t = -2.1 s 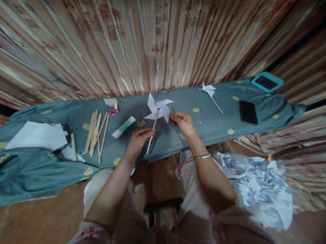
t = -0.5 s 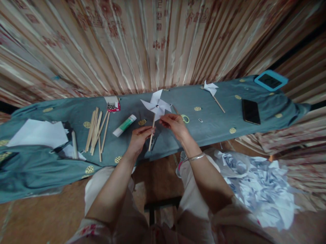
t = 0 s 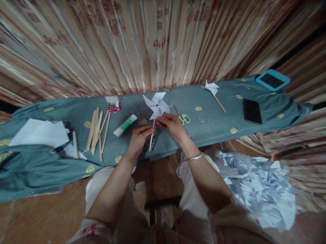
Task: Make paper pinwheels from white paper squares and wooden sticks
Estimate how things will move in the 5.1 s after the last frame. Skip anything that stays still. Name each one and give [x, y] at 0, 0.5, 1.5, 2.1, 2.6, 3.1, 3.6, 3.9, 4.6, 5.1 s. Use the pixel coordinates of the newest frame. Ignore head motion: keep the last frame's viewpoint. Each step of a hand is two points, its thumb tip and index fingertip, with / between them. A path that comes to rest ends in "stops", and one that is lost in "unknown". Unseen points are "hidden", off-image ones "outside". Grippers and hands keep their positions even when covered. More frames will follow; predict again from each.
white paper pinwheel on wooden stick: [156, 112] [156, 111] [157, 112] [156, 112] [155, 112] [156, 113] [156, 112] [156, 112] [136, 104] [122, 104]
left hand: [157, 129]/[154, 128] [156, 128]/[154, 127] [157, 129]/[154, 127] [157, 128]/[154, 127] [157, 128]/[154, 127] [157, 128]/[154, 127] [158, 128]/[154, 127] [157, 128]/[154, 127] [150, 124]/[148, 123] [146, 123]/[145, 121]
right hand: [154, 116]/[159, 123] [168, 111]/[169, 119] [166, 114]/[168, 118] [161, 115]/[165, 119] [158, 115]/[162, 120] [156, 116]/[161, 122] [156, 117]/[160, 122] [156, 117]/[160, 122] [148, 123]/[153, 128] [141, 132]/[146, 132]

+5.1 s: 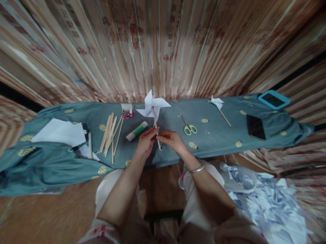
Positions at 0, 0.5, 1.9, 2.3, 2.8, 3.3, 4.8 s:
white paper pinwheel on wooden stick: [154, 114] [160, 116] hidden [217, 105] stops
left hand: [159, 130]/[158, 128] [161, 132]/[159, 129] [166, 133]/[163, 132] [165, 133]/[163, 132] [164, 133]/[163, 132] [162, 136]/[161, 135] [98, 193]/[97, 196]

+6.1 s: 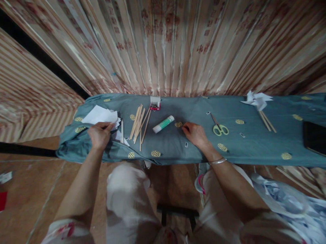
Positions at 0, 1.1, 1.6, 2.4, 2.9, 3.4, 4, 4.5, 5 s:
white paper square: [100, 117] [180, 133] [186, 138] [192, 139] stops
left hand: [114, 124]/[111, 125] [172, 125]/[166, 126] [182, 131]/[175, 131] [183, 142]/[183, 144] [185, 145]/[191, 139] [188, 156]/[193, 146] stops
right hand: [184, 128]/[182, 129] [194, 126]/[189, 123] [189, 148]/[184, 144] [198, 144]/[197, 144] [197, 140]/[196, 142] [197, 140]/[197, 141] [197, 139]/[196, 141] [197, 139]/[196, 140] [194, 140]/[195, 138]

